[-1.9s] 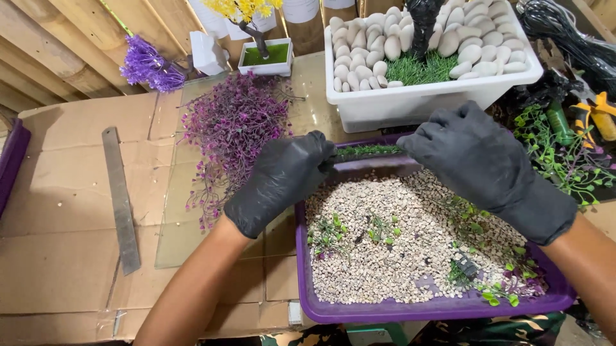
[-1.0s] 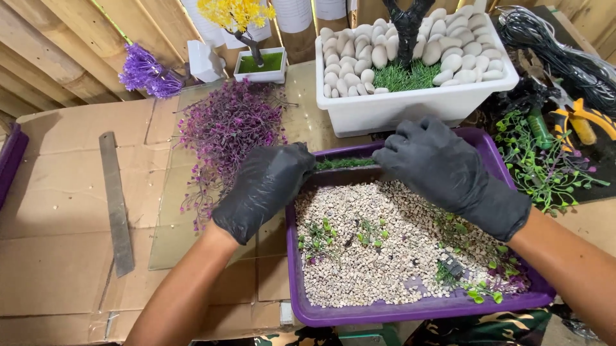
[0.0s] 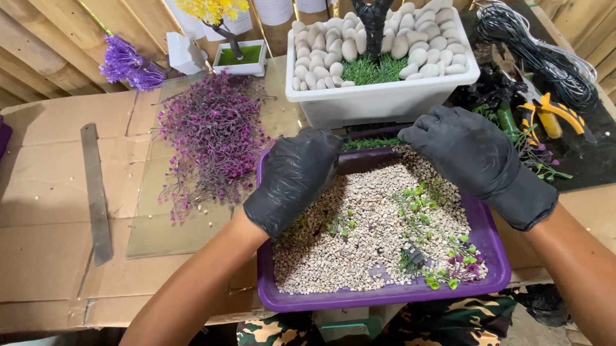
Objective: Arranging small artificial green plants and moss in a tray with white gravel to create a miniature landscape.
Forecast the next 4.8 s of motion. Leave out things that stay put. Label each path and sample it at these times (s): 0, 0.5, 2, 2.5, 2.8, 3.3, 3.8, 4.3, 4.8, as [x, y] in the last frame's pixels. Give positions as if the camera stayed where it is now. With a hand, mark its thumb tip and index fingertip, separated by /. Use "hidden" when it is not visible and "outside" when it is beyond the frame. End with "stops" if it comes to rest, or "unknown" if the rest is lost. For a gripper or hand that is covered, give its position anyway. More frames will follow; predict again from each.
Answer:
artificial grass strip: [371, 145] [379, 146] [391, 149] [384, 145] [382, 151] [390, 169] [389, 146] [384, 153] [382, 133]
purple plastic tray with gravel: [379, 217] [379, 217] [382, 213] [379, 212] [379, 212] [379, 212] [379, 212] [378, 215] [372, 197]
left hand: [323, 146]/[326, 151] [317, 147]/[321, 154] [333, 137]/[324, 148] [335, 149]/[331, 154] [335, 167]/[343, 155] [345, 171]/[350, 163] [343, 159]/[344, 154] [331, 163]/[336, 157] [337, 148]/[335, 141]
right hand: [428, 136]/[406, 133] [436, 128]/[430, 133] [436, 123]/[428, 129] [424, 140]/[426, 136] [429, 151]/[418, 148] [431, 172]/[430, 170] [436, 147]/[434, 139] [428, 161]/[432, 147] [425, 134]/[429, 131]

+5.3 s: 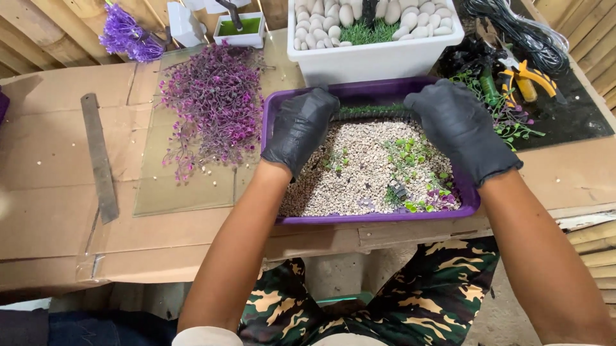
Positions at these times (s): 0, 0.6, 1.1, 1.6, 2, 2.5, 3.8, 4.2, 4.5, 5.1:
artificial grass strip: [373, 112] [371, 133] [385, 100] [387, 103] [386, 130] [385, 137] [333, 133] [332, 122] [331, 141] [322, 116]
left hand: [336, 109]/[333, 111] [320, 125]/[326, 136] [337, 98]/[345, 109] [335, 97]/[343, 100] [340, 116]/[330, 131] [333, 137]/[332, 146] [283, 126]/[295, 129] [291, 128]/[291, 128] [290, 137]/[283, 140] [281, 128]/[285, 125]
right hand: [412, 112]/[411, 117] [408, 141]/[408, 134] [429, 102]/[423, 92] [425, 117]/[427, 102] [430, 132]/[425, 125] [425, 142]/[429, 143] [380, 134]/[370, 130] [379, 126]/[368, 120] [377, 137]/[369, 140] [367, 113]/[355, 106]

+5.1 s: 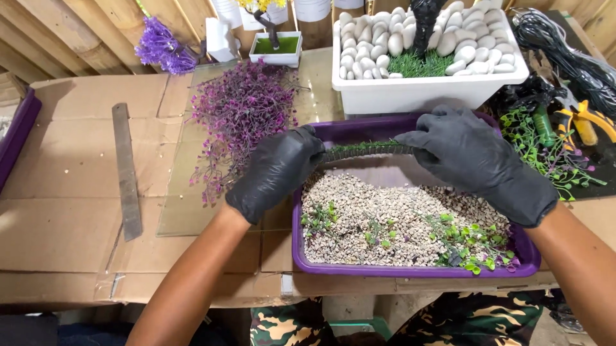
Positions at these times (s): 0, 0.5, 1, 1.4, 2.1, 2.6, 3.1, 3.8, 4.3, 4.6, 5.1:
artificial grass strip: [363, 148] [328, 148] [316, 140] [310, 149] [311, 184] [312, 198] [313, 201] [367, 199] [370, 205] [335, 170] [348, 161]
left hand: [318, 157]/[322, 155] [314, 147]/[316, 136] [302, 153]/[303, 133] [301, 158]/[299, 133] [300, 158]/[297, 137] [305, 156]/[304, 139] [302, 154]/[300, 136] stops
right hand: [413, 149]/[400, 141] [340, 156]/[343, 147] [333, 153]/[329, 140] [324, 155]/[321, 148] [317, 187]/[316, 187] [318, 200]/[315, 201] [318, 203]/[318, 203] [318, 211]/[310, 210] [324, 218]/[311, 217] [344, 176]/[342, 176] [352, 168]/[349, 166]

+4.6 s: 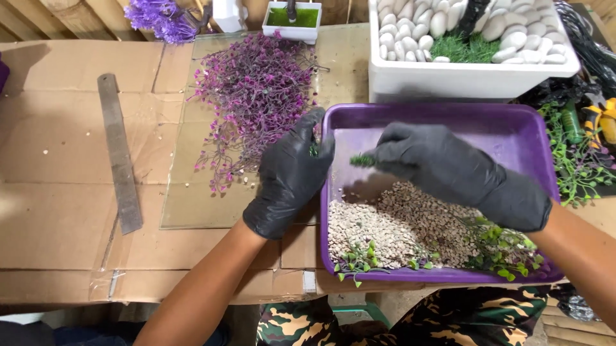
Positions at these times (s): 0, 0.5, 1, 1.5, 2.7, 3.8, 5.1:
artificial grass strip: [368, 160] [382, 150] [449, 196] [395, 177] [347, 192] [469, 183] [439, 177]
right hand: [379, 166]/[375, 166] [387, 158]/[382, 156] [396, 201]/[390, 203] [404, 189]/[399, 192] [359, 189]/[351, 191] [434, 200]/[432, 193] [461, 179]/[454, 172]

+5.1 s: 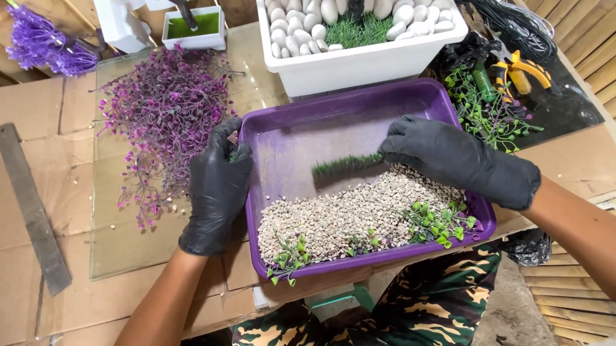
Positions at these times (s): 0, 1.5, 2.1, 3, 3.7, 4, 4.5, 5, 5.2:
artificial grass strip: [371, 161] [348, 201] [379, 130] [394, 187] [364, 175] [368, 206] [326, 207] [314, 158] [278, 180]
right hand: [390, 159]/[383, 153] [373, 195]/[364, 193] [395, 133]/[387, 124] [418, 192]/[416, 189] [399, 177]/[389, 175] [411, 201]/[390, 200] [367, 199]/[337, 201] [362, 172]/[333, 159] [326, 186]/[291, 176]

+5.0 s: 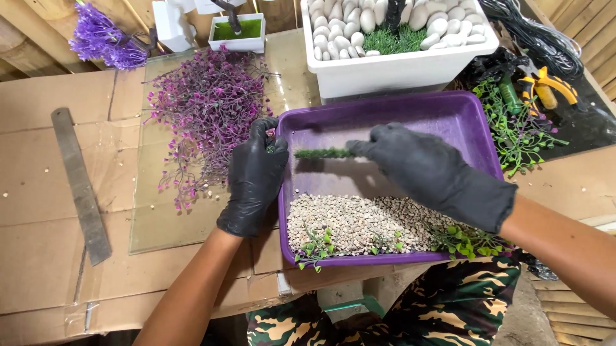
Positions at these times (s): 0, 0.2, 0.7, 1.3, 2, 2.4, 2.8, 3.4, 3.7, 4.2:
artificial grass strip: [345, 153] [310, 171] [317, 197] [316, 168] [291, 195] [353, 195] [308, 185] [319, 186] [352, 200] [352, 200]
right hand: [388, 169]/[361, 156] [353, 180]/[319, 170] [343, 197]/[311, 190] [334, 177]/[321, 163] [328, 186]/[307, 187] [326, 198]/[303, 203] [349, 177]/[315, 173] [352, 197]/[335, 193] [339, 184]/[325, 179] [441, 169]/[424, 155]

